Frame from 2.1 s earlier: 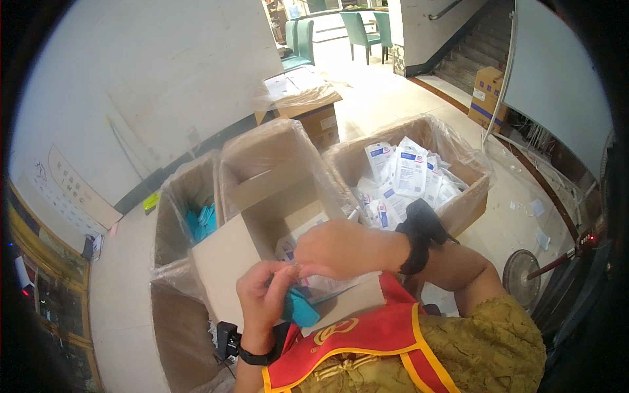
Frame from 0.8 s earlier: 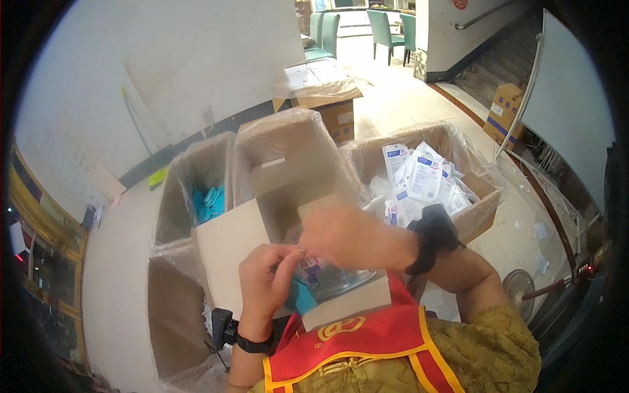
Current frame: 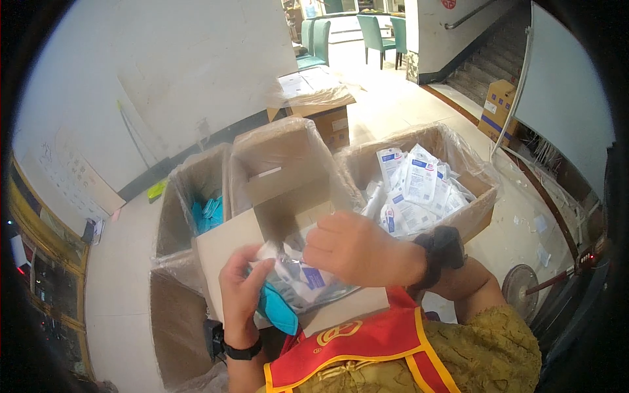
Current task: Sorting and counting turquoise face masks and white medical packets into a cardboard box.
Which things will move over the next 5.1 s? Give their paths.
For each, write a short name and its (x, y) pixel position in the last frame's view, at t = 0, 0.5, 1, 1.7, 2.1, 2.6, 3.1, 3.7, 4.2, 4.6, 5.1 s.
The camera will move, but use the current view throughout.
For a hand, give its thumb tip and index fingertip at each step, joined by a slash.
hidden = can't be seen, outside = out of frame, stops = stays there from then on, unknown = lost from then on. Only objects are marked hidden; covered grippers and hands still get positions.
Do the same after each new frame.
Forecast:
bunch of turquoise face masks: (278, 309) (295, 315) (299, 316) (259, 284) (285, 306) (300, 306) (301, 308) (268, 285) (298, 320) (229, 309) (291, 324)
white and blue mask packets: (313, 275) (320, 287) (317, 286) (301, 244) (341, 283) (348, 291) (367, 229) (338, 282) (342, 290) (366, 222) (339, 261)
left hand: (268, 262)/(262, 250) (295, 270)/(295, 267) (290, 263)/(290, 262) (236, 238)/(238, 239) (277, 265)/(277, 261) (295, 266)/(292, 262) (283, 257)/(284, 256) (256, 232)/(252, 225) (314, 282)/(319, 262) (188, 258)/(180, 245) (295, 269)/(300, 264)
right hand: (323, 265)/(320, 262) (328, 269)/(324, 266) (312, 271)/(312, 263) (320, 355)/(318, 348) (315, 260)/(313, 249) (311, 269)/(318, 258) (309, 285)/(307, 278) (341, 266)/(346, 256) (330, 269)/(337, 260) (364, 184)/(363, 184) (322, 235)/(330, 227)

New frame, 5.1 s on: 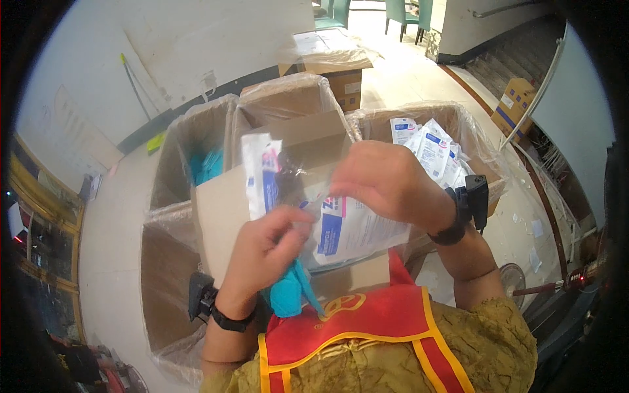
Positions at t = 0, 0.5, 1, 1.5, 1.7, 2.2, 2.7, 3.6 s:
bunch of turquoise face masks: (290, 292) (297, 299) (269, 258) (263, 261) (267, 258) (278, 263) (264, 233) (258, 241)
white and blue mask packets: (349, 226) (302, 231) (426, 156) (443, 155) (424, 169) hidden hidden hidden
left hand: (301, 230)/(306, 224) (313, 251)/(312, 245) (248, 191)/(249, 195) (236, 196)/(240, 205) (240, 194)/(244, 203) (254, 199)/(260, 210) (214, 178)/(229, 191) (198, 182)/(223, 208)
right hand: (338, 193)/(347, 186) (318, 242)/(314, 237) (440, 117)/(439, 121) (450, 112)/(452, 103) (396, 117)/(394, 101) (280, 137)/(284, 114) (275, 193)/(270, 171) (298, 251)/(298, 237)

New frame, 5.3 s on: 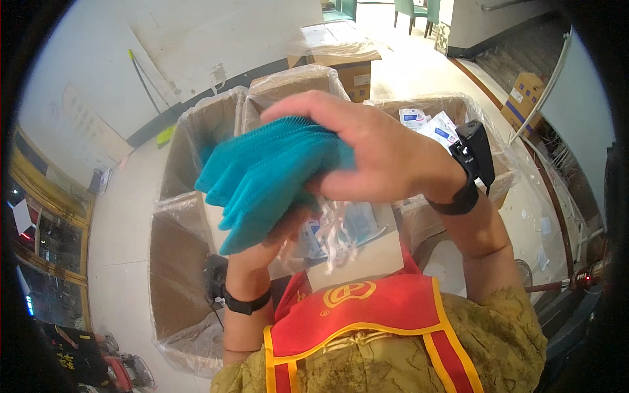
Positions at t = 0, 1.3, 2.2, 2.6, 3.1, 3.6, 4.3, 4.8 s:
bunch of turquoise face masks: (270, 177) (314, 297) (323, 293) (341, 283) (337, 277) (342, 278) (338, 276) (339, 274)
left hand: (307, 209)/(300, 169) (289, 278)/(305, 236) (288, 294)/(295, 256) (296, 271)/(312, 244) (292, 264)/(306, 237) (297, 270)/(311, 241) (296, 262)/(308, 238) (293, 270)/(304, 238)
right hand: (320, 181)/(269, 123) (333, 226)/(331, 216) (362, 265)/(370, 251) (346, 249)/(339, 238) (350, 249)/(335, 238) (337, 243)/(333, 233) (333, 248)/(331, 241) (328, 239)/(331, 238)

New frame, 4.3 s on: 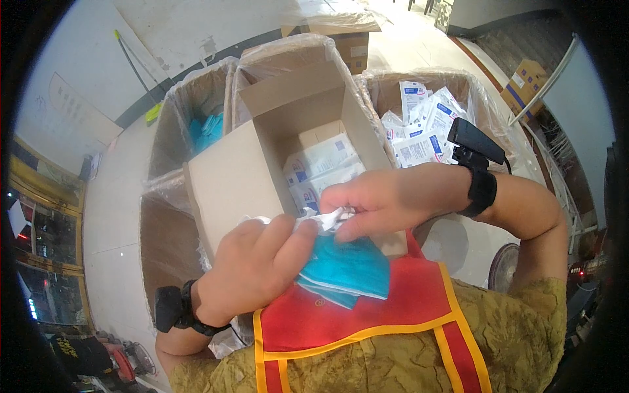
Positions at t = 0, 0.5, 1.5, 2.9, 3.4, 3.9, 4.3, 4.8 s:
bunch of turquoise face masks: (344, 268) (344, 266) (203, 238) (321, 301) (323, 287) (318, 269) (333, 271) (322, 268)
left hand: (296, 252)/(309, 226) (291, 261)/(304, 226) (187, 244)/(177, 230) (275, 271)/(307, 270) (280, 264)/(310, 251) (275, 253)/(289, 223) (284, 252)/(303, 224) (280, 254)/(294, 219)
right hand: (339, 238)/(334, 228) (333, 227)/(334, 224) (456, 252)/(454, 241) (316, 241)/(314, 224) (316, 228)/(321, 235) (360, 216)/(358, 202) (331, 227)/(345, 234) (350, 220)/(337, 196)

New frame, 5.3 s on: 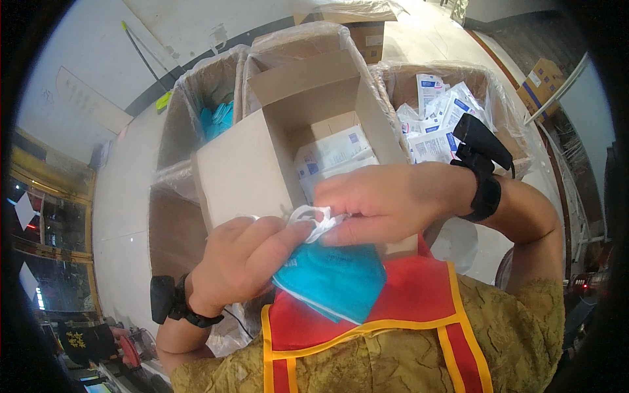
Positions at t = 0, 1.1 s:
bunch of turquoise face masks: (332, 278) (255, 248)
left hand: (291, 256)/(305, 224) (227, 246)/(224, 227)
right hand: (331, 251)/(329, 232) (466, 251)/(474, 238)

